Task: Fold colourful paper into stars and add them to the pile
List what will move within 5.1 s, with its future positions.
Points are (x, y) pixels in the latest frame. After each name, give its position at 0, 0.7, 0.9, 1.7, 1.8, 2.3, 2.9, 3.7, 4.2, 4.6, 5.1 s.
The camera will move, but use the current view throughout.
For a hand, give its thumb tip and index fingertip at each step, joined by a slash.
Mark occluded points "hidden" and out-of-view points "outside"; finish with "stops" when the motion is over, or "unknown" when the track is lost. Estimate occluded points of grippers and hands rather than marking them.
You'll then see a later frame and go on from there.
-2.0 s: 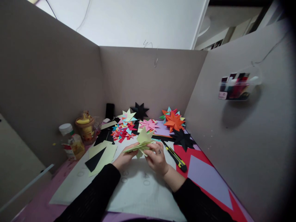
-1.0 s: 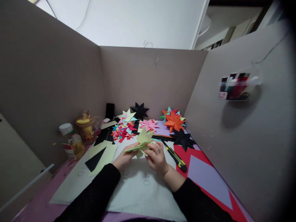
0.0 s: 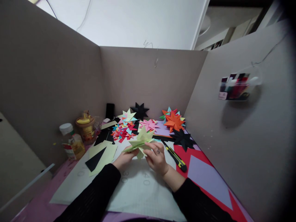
left hand: (140, 149)/(142, 145) (142, 151)/(145, 144) (142, 152)/(145, 145) (141, 150)/(144, 142) (141, 150)/(144, 142) (141, 151)/(145, 143) (142, 152)/(146, 145) (143, 153)/(145, 153) (136, 146)/(138, 143) (138, 149)/(140, 146) (134, 149)/(137, 145)
right hand: (148, 154)/(144, 152) (150, 149)/(149, 147) (150, 149)/(149, 148) (148, 151)/(146, 149) (148, 150)/(146, 147) (147, 150)/(146, 147) (146, 149)/(145, 149) (148, 145)/(149, 147) (151, 142)/(158, 132) (146, 147)/(144, 147) (149, 150)/(146, 149)

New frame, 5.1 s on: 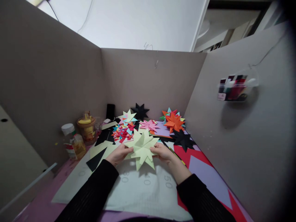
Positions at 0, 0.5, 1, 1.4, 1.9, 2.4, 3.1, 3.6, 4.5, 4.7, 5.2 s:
left hand: (135, 149)/(138, 146) (138, 151)/(141, 149) (141, 151)/(143, 147) (142, 153)/(146, 148) (141, 151)/(145, 148) (141, 151)/(146, 147) (142, 152)/(146, 148) (142, 151)/(146, 148) (143, 152)/(147, 149) (142, 153)/(146, 151) (143, 153)/(147, 154)
right hand: (149, 150)/(146, 149) (149, 148)/(146, 146) (151, 147)/(152, 138) (150, 151)/(147, 150) (149, 153)/(147, 153) (148, 152)/(147, 153) (149, 151)/(148, 151) (151, 149)/(148, 148) (147, 151)/(145, 149) stops

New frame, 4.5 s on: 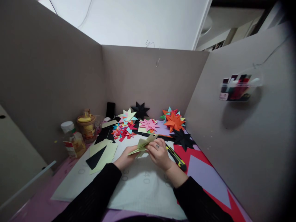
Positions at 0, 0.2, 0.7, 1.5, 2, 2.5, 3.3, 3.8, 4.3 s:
large pale green paper star: (143, 146) (144, 146) (144, 147) (144, 145) (138, 138) (140, 142) (142, 143) (142, 145) (142, 146)
left hand: (143, 151)/(147, 148) (142, 151)/(146, 150) (143, 152)/(147, 153) (143, 150)/(144, 150) (134, 142)/(137, 141) unknown
right hand: (147, 150)/(145, 148) (149, 149)/(145, 148) (151, 149)/(145, 148) (149, 145)/(150, 137) (147, 144)/(143, 141) (149, 145)/(147, 142) (150, 148)/(148, 141) (151, 151)/(145, 150) (150, 153)/(145, 152)

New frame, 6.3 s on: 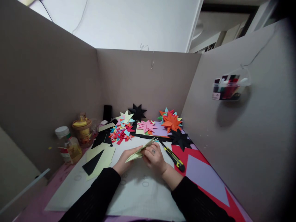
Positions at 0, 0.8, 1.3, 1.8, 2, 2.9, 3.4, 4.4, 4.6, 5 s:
large pale green paper star: (141, 150) (141, 150) (141, 149) (141, 149) (141, 148) (141, 150) (141, 149) (137, 141) (138, 145) (138, 148)
left hand: (139, 154)/(144, 149) (140, 153)/(144, 154) (140, 153)/(145, 149) (140, 153)/(144, 152) (140, 153)/(143, 153) (141, 155)/(144, 158) (141, 153)/(143, 157) (128, 141)/(133, 140) (125, 141)/(129, 140) (135, 151)/(136, 147)
right hand: (144, 155)/(140, 153) (145, 151)/(143, 150) (146, 150)/(143, 148) (146, 152)/(141, 149) (146, 152)/(141, 147) (147, 153)/(143, 152) (146, 150)/(144, 150) (145, 147)/(143, 145) (147, 147)/(146, 146) (146, 149)/(144, 147)

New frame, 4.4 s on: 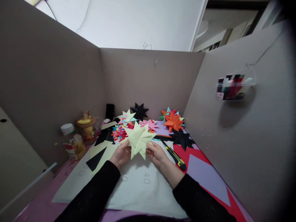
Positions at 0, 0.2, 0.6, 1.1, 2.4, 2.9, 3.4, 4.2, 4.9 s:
large pale green paper star: (139, 139) (140, 143) (140, 146) stops
left hand: (130, 139)/(135, 139) (127, 139)/(131, 138) (137, 149)/(138, 145) (139, 149)/(142, 146) (138, 149)/(142, 144) (138, 149)/(142, 143) (139, 150)/(143, 143) (139, 150)/(143, 146) (139, 149)/(143, 143)
right hand: (146, 145)/(145, 143) (149, 146)/(147, 145) (148, 147)/(146, 146) (150, 148)/(150, 142) (147, 153)/(145, 153) (145, 154)/(143, 154) (148, 146)/(148, 145) (144, 150)/(144, 148) (147, 148)/(144, 149)

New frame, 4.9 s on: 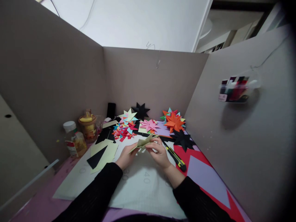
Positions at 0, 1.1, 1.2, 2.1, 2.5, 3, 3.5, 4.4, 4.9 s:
large pale green paper star: (143, 145) (144, 147) (143, 147) (144, 146) (139, 138) (141, 140) (141, 141) (144, 146) (144, 146)
left hand: (140, 148)/(144, 143) (141, 151)/(145, 149) (141, 152)/(145, 151) (142, 152)/(145, 152) (136, 142)/(138, 141) (132, 139)/(136, 138) (139, 147)/(141, 146) (140, 149)/(144, 147) (140, 150)/(144, 143)
right hand: (148, 148)/(145, 148) (150, 148)/(145, 146) (149, 148)/(144, 147) (151, 146)/(149, 147) (153, 141)/(159, 133) (151, 142)/(149, 140) (155, 141)/(156, 136) (149, 151)/(146, 151) (150, 148)/(150, 146)

